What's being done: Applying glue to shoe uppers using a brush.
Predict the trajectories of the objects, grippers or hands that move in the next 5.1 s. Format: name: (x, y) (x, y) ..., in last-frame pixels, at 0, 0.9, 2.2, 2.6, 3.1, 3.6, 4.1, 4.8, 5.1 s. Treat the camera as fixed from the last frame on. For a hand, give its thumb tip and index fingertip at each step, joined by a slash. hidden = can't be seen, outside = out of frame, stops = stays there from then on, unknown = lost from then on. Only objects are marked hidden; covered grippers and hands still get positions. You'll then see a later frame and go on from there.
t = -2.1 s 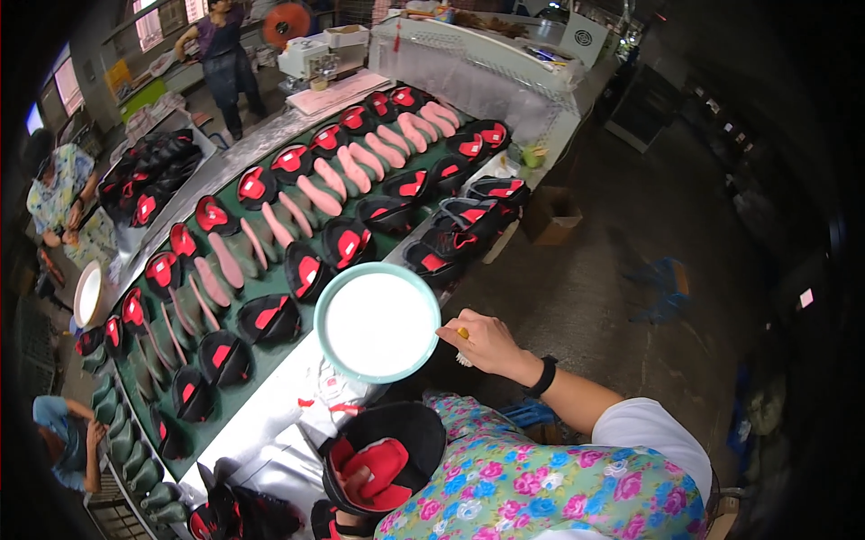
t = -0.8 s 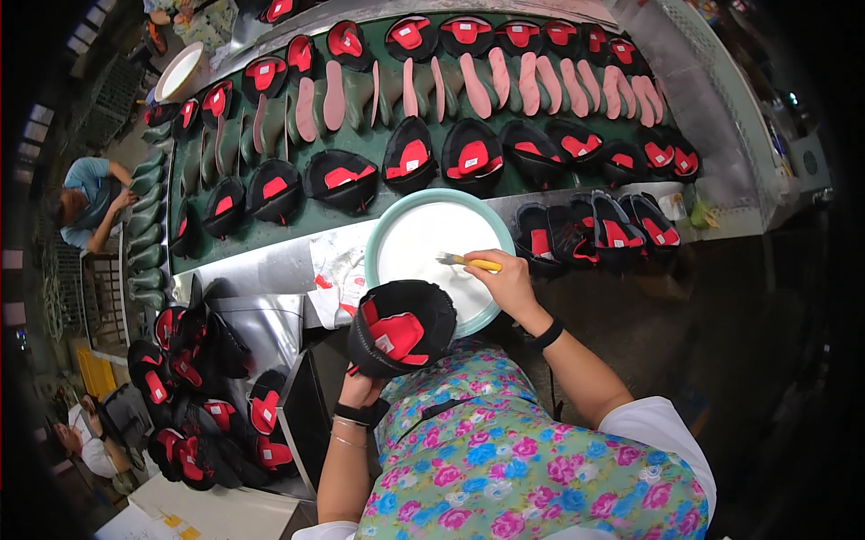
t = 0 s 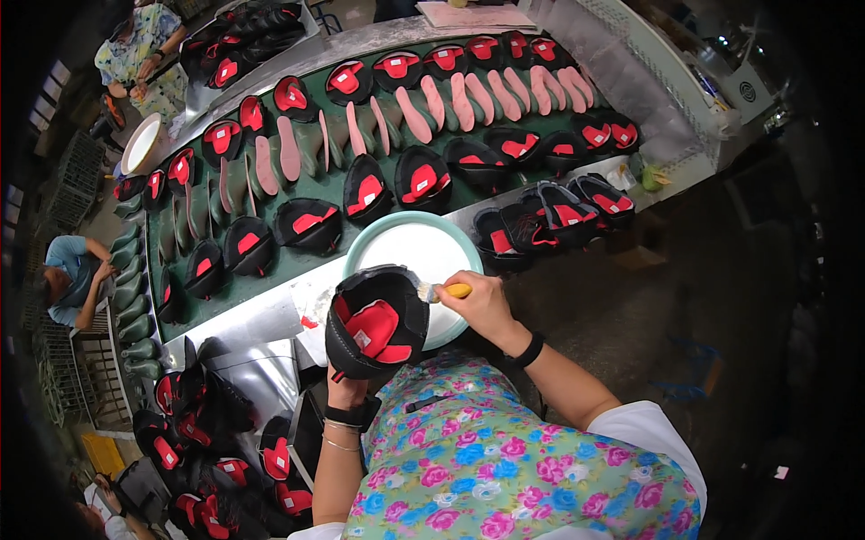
yellow-handled glue brush: (445, 292) (445, 314) (452, 294) (445, 289) (428, 304) (473, 303) (476, 296) (586, 316) (607, 314)
black shoe upper with red lining: (377, 323) (349, 321) (316, 345) (383, 374) (430, 364) (425, 357) (420, 351) (444, 289) (540, 232)
left hand: (359, 345)/(353, 320) (337, 342)/(328, 323) (295, 366)/(300, 350) (354, 375)/(369, 365) (402, 327)/(430, 321) (397, 342)/(417, 333) (384, 339)/(400, 336) (416, 302)/(428, 298) (525, 245)/(528, 203)
right hand: (441, 290)/(451, 287) (449, 316)/(450, 308) (452, 298)/(453, 293) (444, 291)/(443, 287) (441, 314)/(432, 303) (470, 300)/(477, 296) (472, 282)/(484, 289) (596, 305)/(593, 312) (614, 307)/(610, 312)

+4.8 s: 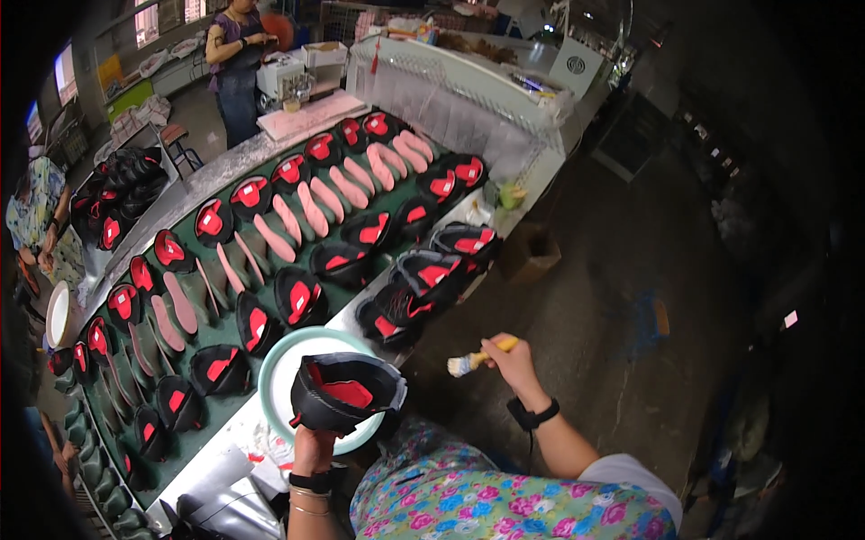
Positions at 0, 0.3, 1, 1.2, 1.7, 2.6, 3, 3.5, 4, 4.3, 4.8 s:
yellow-handled glue brush: (481, 356) (508, 341) (549, 323) (547, 317) (522, 312) (424, 408) (328, 459) outside (346, 525) (363, 495) (350, 383)
black shoe upper with red lining: (345, 391) (399, 309) (448, 265) (447, 261) (455, 245) stops
black shoe upper with red lining: hidden hidden hidden hidden hidden outside outside outside (281, 511) (295, 500) (374, 529)
left hand: (322, 412)/(332, 405) (383, 329)/(372, 292) (448, 253)/(445, 241) (456, 243)/(447, 239) (417, 283)/(412, 275) outside outside outside outside/(287, 531) (321, 530)/(307, 520) outside/(369, 528)
right hand: (485, 343)/(486, 350) (511, 331)/(510, 337) (552, 316)/(551, 321) (549, 309)/(548, 315) (520, 300)/(518, 301) (415, 405)/(409, 405) (313, 454)/(308, 454) outside outside/(318, 536) (348, 512)/(337, 499) (350, 385)/(350, 379)

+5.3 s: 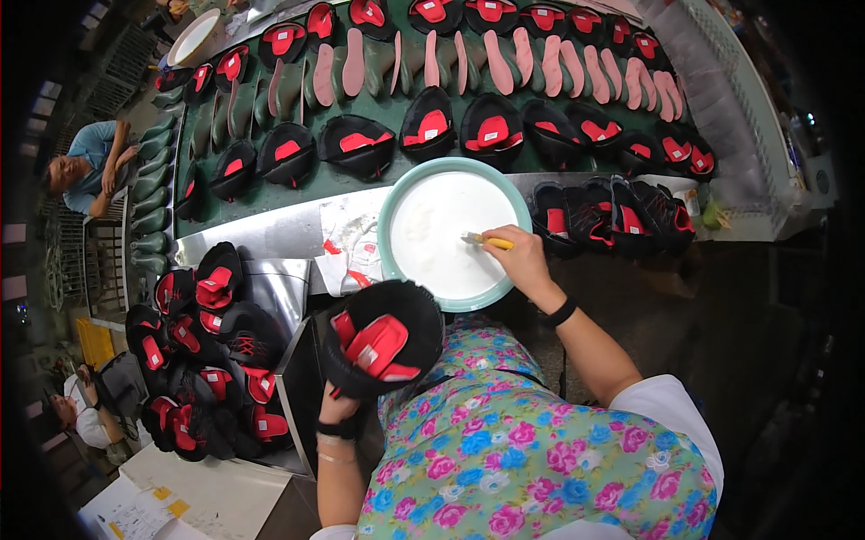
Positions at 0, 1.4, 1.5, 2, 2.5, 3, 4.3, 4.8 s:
yellow-handled glue brush: (487, 240) (473, 306) (479, 289) (486, 251) (499, 254) (494, 262) (462, 289) (475, 323)
black shoe upper with red lining: (383, 339) (378, 279) (376, 277) (350, 342) (429, 342) (476, 336) (383, 338) (357, 310)
left hand: (368, 360)/(357, 338) (358, 308)/(350, 285) (359, 310)/(352, 287) (344, 341)/(341, 326) (413, 331)/(424, 316) (464, 307)/(484, 298) (345, 322)/(354, 308) (325, 321)/(331, 291)
right hand: (486, 248)/(488, 236) (473, 294)/(478, 299) (478, 280)/(483, 284) (486, 255)/(488, 248) (496, 256)/(499, 251) (500, 274)/(496, 260) (460, 264)/(471, 277) (487, 306)/(490, 311)

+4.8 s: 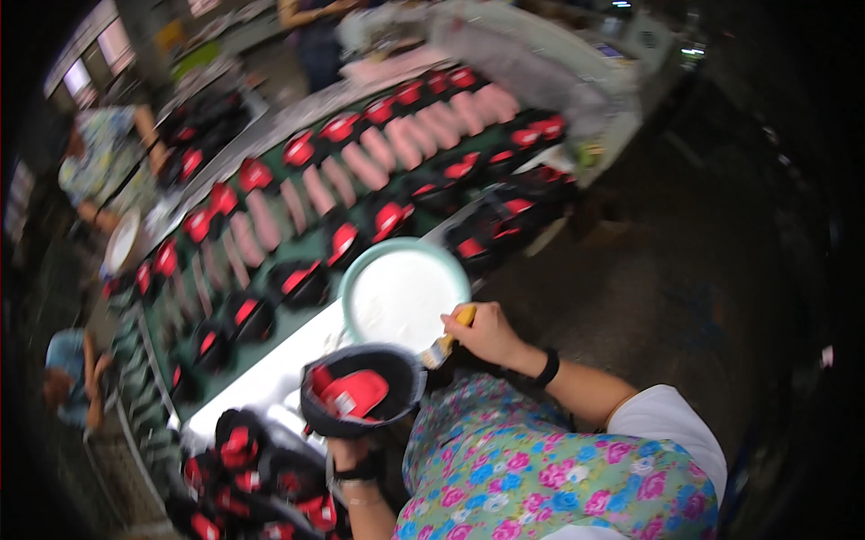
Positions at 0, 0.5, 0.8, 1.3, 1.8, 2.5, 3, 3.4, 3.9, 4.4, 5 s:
yellow-handled glue brush: (449, 336) (594, 299) (656, 288) (683, 280) (660, 202) (614, 191) (590, 255) (555, 289) (496, 286) (456, 265) (393, 300)
black shoe upper with red lining: (362, 389) (438, 310) (553, 255) (609, 164) (585, 143) (613, 245) (554, 382) (489, 449) (384, 445) (293, 392) (293, 386)
left hand: (342, 407)/(335, 387) (436, 349)/(425, 329) (537, 288)/(531, 273) (594, 193)/(581, 155) (586, 170)/(576, 160) (631, 271)/(615, 268) (586, 406)/(561, 405) (531, 467)/(502, 468) (424, 460)/(399, 468) (311, 410)/(290, 420) (300, 410)/(293, 404)
right hand: (448, 317)/(455, 323) (604, 285)/(598, 296) (663, 279)/(657, 287) (690, 275)/(683, 280) (666, 194)/(662, 201) (611, 180)/(613, 186) (587, 246)/(587, 246) (560, 285)/(556, 284) (496, 278)/(492, 277) (463, 256)/(462, 261) (389, 277)/(386, 276)

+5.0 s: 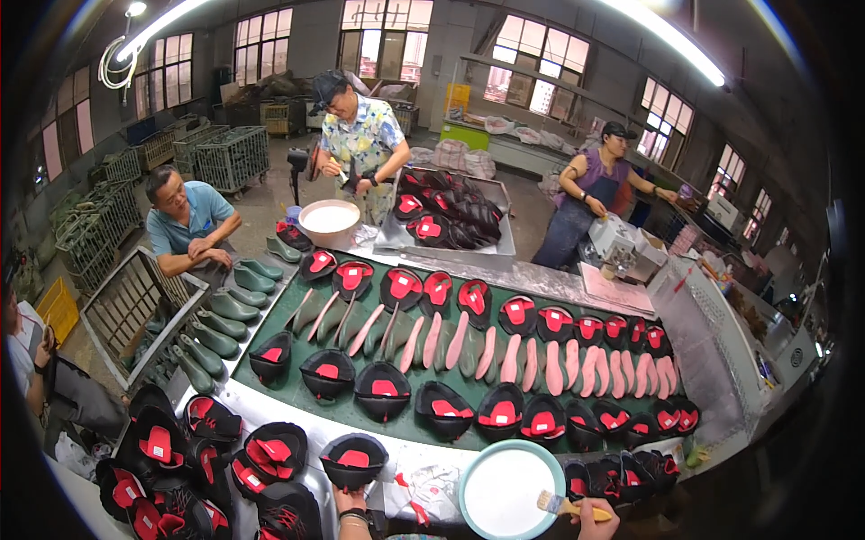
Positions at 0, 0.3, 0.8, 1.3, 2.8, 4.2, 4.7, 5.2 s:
yellow-handled glue brush: (572, 508) (589, 497) (586, 491) (574, 507) (489, 519) (564, 509) (528, 510) (533, 495)
black shoe upper with red lining: (274, 450) (274, 450) (274, 450) (274, 450) (463, 458) outside outside (456, 530)
left hand: (338, 477)/(337, 468) (334, 484)/(340, 476) (337, 483)/(340, 475) (362, 487)/(353, 480) (436, 475)/(421, 456) outside/(407, 539) outside (465, 527)/(466, 512)
right hand: (584, 494)/(579, 491) (601, 488)/(594, 492) (601, 484)/(595, 486) (592, 499)/(584, 502) (459, 517)/(455, 491) (569, 493)/(560, 497) (524, 513)/(528, 506) (533, 500)/(534, 491)

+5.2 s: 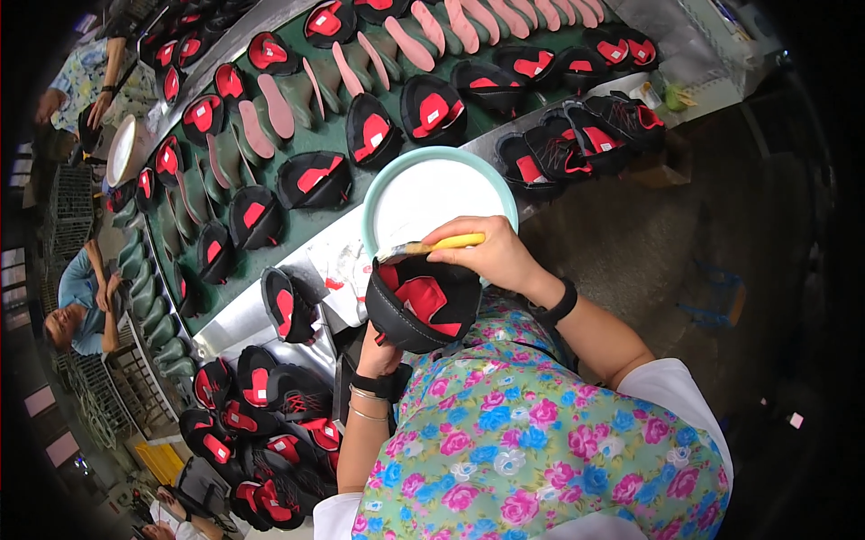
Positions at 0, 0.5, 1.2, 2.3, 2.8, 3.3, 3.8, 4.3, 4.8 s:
yellow-handled glue brush: (435, 246) (478, 242) (487, 273) (453, 219) (470, 252) (493, 242) (492, 246) (483, 243) (481, 238)
black shoe upper with red lining: (423, 297) (395, 278) (373, 267) (381, 272) (352, 251) (333, 288) (360, 291) (359, 277) (354, 286)
left hand: (405, 312)/(401, 286) (388, 299)/(382, 281) (363, 309)/(353, 295) (371, 321)/(364, 305) (331, 302)/(326, 279) (295, 331)/(312, 312) (321, 329)/(336, 310) (322, 329)/(336, 312) (315, 329)/(328, 307)
right hand: (440, 254)/(435, 238) (478, 244)/(486, 237) (494, 263)/(491, 262) (458, 224)/(460, 211) (470, 254)/(471, 246) (489, 245)/(494, 234) (492, 250)/(493, 240) (481, 248)/(484, 234) (478, 243)/(480, 230)

